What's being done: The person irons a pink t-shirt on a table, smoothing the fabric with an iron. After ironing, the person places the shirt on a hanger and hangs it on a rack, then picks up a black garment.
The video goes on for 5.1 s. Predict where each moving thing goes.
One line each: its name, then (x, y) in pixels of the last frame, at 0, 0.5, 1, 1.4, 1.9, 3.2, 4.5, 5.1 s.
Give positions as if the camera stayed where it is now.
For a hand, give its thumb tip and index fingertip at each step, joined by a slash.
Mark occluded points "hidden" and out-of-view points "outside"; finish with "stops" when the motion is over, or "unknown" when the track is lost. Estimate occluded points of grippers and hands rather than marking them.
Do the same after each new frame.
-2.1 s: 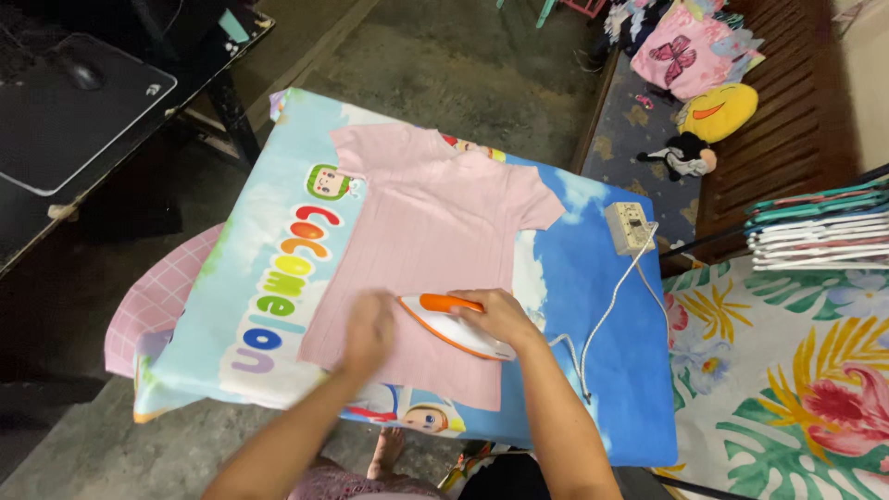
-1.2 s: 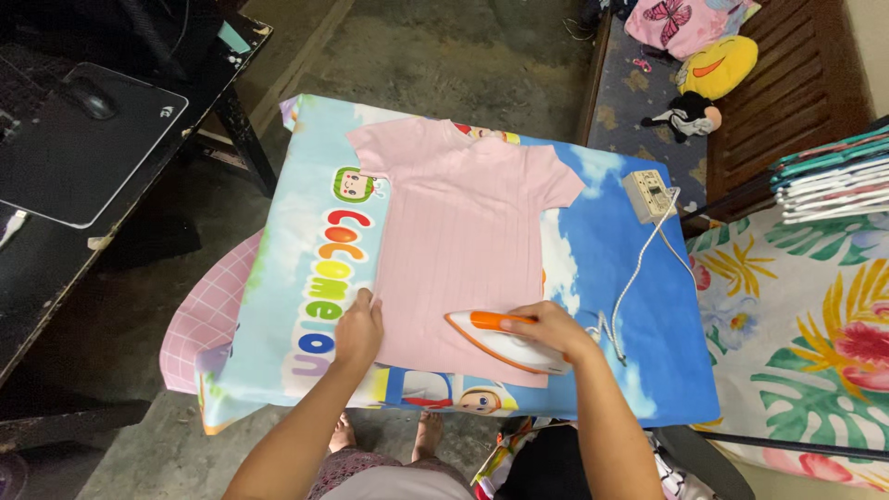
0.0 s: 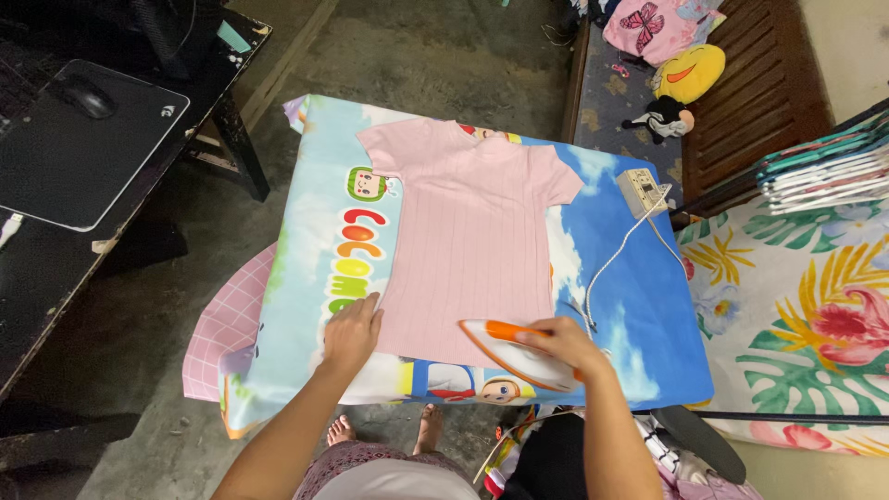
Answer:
orange and white iron: (518, 351) (417, 339) (492, 332) (460, 305) (448, 271) (527, 242) (482, 204) (461, 166)
left hand: (379, 313)/(375, 295) (349, 288)/(344, 277) (352, 286)/(347, 273) (351, 287)/(347, 274) (369, 292)/(372, 277) (449, 264)/(442, 238) (442, 128)/(437, 117) (409, 136)/(403, 128)
right hand: (516, 338)/(520, 335) (419, 331)/(431, 325) (489, 316)/(500, 319) (458, 284)/(471, 290) (446, 251)/(461, 256) (524, 218)/(534, 228) (486, 189)/(498, 199) (463, 152)/(468, 136)

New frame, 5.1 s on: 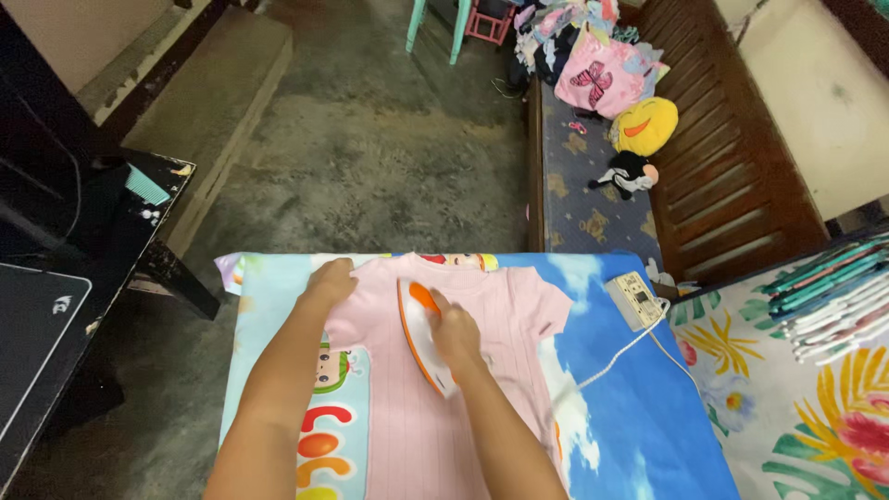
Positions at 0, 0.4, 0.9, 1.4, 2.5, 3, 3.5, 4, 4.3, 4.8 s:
orange and white iron: (429, 332) (434, 356) (415, 321) (407, 285) (411, 354) (409, 383) (367, 312) (351, 304) (375, 322) (362, 289)
left hand: (361, 279)/(352, 268) (351, 289)/(338, 286) (316, 292)/(294, 281) (344, 315)/(339, 299) (336, 323)/(310, 294) (332, 324)/(305, 292) (321, 326)/(291, 292) (318, 326)/(291, 295) (314, 328)/(288, 298) (311, 329)/(286, 298)
right hand: (429, 314)/(432, 290) (435, 335)/(436, 309) (416, 301)/(417, 278) (407, 264)/(411, 244) (412, 338)/(413, 312) (416, 370)/(408, 340) (366, 292)/(364, 268) (348, 281)/(346, 259) (368, 298)/(367, 273) (356, 268)/(358, 246)

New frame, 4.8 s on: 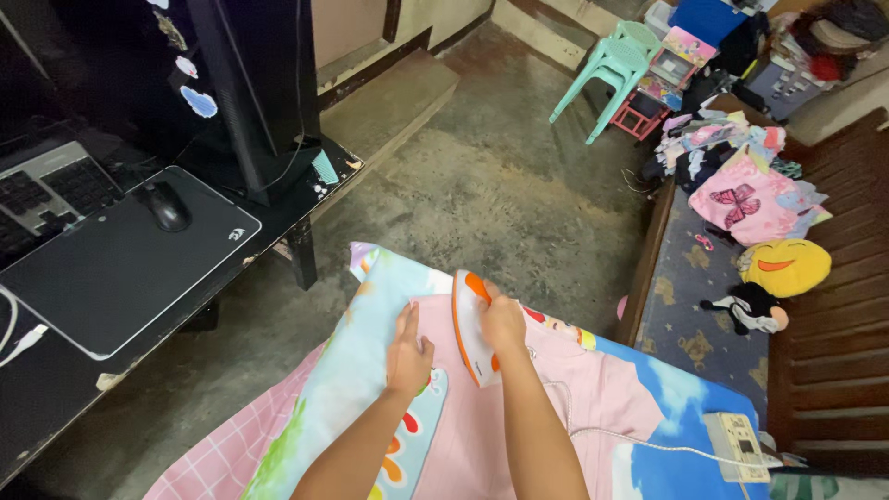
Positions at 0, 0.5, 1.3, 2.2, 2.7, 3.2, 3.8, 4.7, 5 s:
orange and white iron: (476, 324) (453, 332) (431, 332) (450, 358) (458, 362) (459, 363) (473, 367) (438, 340) (464, 371)
left hand: (423, 341)/(414, 305) (426, 357)/(407, 319) (374, 349)/(365, 321) (345, 350)/(348, 330) (360, 358)/(364, 329) (366, 356)/(364, 327) (380, 354)/(373, 321) (391, 346)/(382, 315) (402, 340)/(396, 309)
right hand: (479, 303)/(486, 284) (457, 314)/(459, 292) (430, 318)/(426, 295) (456, 356)/(438, 331) (466, 358)/(446, 334) (460, 354)/(450, 325) (476, 353)/(473, 326) (440, 326)/(441, 301) (463, 350)/(468, 324)

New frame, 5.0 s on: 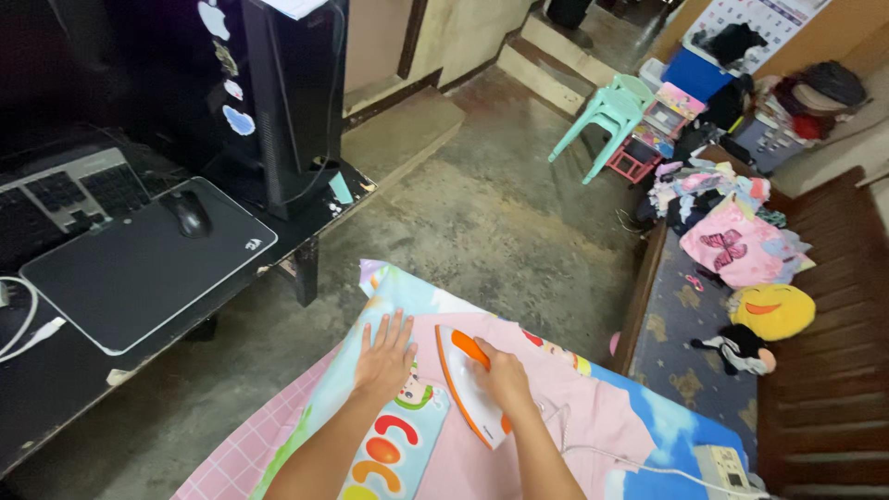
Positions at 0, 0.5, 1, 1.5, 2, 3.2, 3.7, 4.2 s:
orange and white iron: (471, 381) (481, 382) (497, 373) (510, 378) (523, 382) (572, 436) (585, 481) (593, 490)
pink t-shirt: (497, 457) (497, 457) (497, 457) (497, 457) (497, 457) (497, 457) (497, 457) (485, 477)
left hand: (412, 348)/(408, 318) (422, 344)/(418, 316) (454, 361)/(455, 334) (465, 365)/(462, 333) (470, 368)/(471, 335) (523, 412)/(523, 378) (581, 384)/(581, 365) (602, 390)/(604, 381)
right hand: (471, 359)/(475, 335) (483, 361)/(492, 339) (500, 354)/(511, 337) (515, 361)/(526, 341) (527, 363)/(540, 345) (583, 420)/(597, 404) (593, 464)/(604, 438) (599, 481)/(613, 448)

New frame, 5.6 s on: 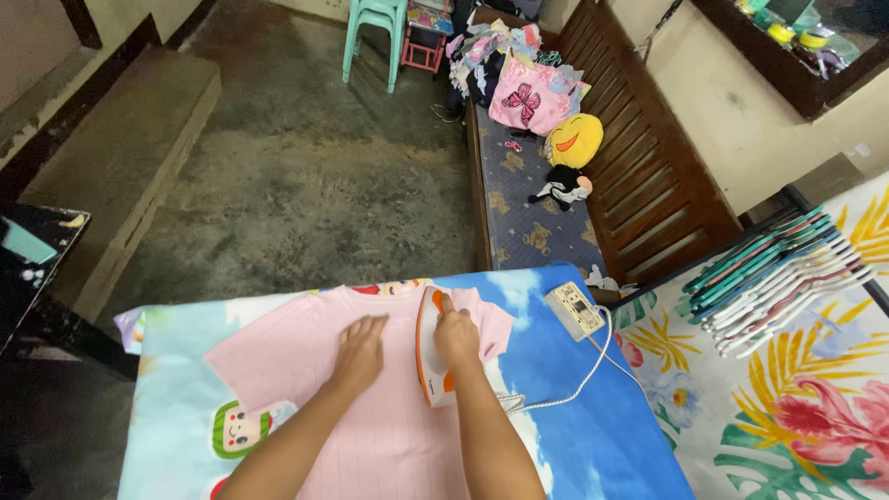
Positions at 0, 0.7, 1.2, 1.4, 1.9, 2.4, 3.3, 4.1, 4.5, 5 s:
orange and white iron: (438, 344) (442, 336) (442, 328) (440, 325) (431, 319) (437, 377) (452, 389) (475, 420) (494, 428) (482, 468)
pink t-shirt: (389, 429) (389, 429) (389, 429) (389, 429) (389, 429) (389, 429) (389, 429) (396, 461) stops
left hand: (380, 341)/(386, 314) (388, 350)/(386, 320) (389, 346)/(386, 316) (387, 343)/(384, 314) (383, 333)/(381, 308) (363, 336)/(365, 302) (388, 409)/(378, 372) outside outside outside
right hand: (442, 318)/(445, 297) (447, 311)/(452, 289) (450, 299)/(456, 280) (447, 297)/(452, 277) (434, 295)/(436, 274) (441, 356)/(440, 327) (448, 365)/(446, 335) (471, 402)/(455, 370) (490, 410)/(477, 376) (474, 448)/(464, 411)

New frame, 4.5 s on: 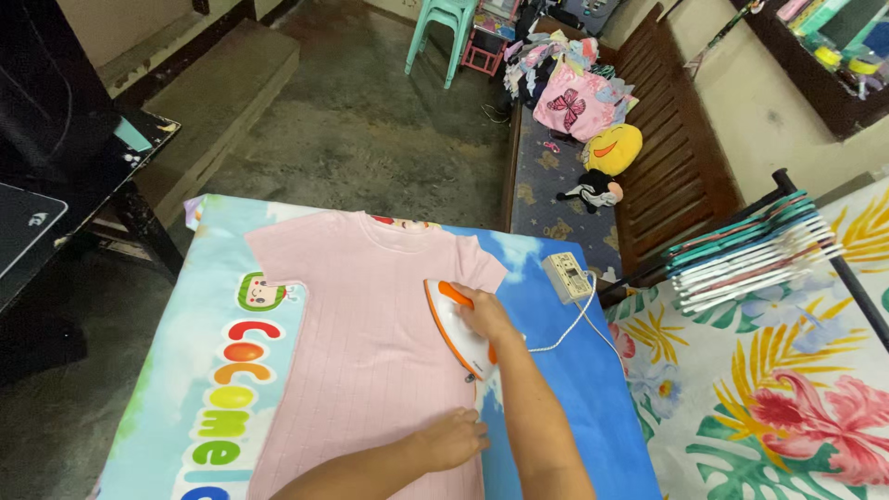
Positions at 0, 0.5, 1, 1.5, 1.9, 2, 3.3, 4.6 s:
orange and white iron: (460, 326) (443, 352) (430, 322) (391, 317) (370, 364) (368, 354) (320, 376) (441, 338)
left hand: (475, 449)/(481, 449) (441, 459)/(456, 453) (322, 316)/(298, 296) (309, 304)/(300, 299) (301, 308)/(292, 291) (301, 311)/(291, 292) (264, 296)/(256, 277) (390, 336)/(384, 302)
right hand: (459, 310)/(454, 284) (440, 335)/(437, 307) (429, 304)/(430, 279) (389, 298)/(397, 278) (369, 341)/(377, 317) (368, 332)/(376, 308) (326, 355)/(333, 327) (445, 317)/(456, 298)

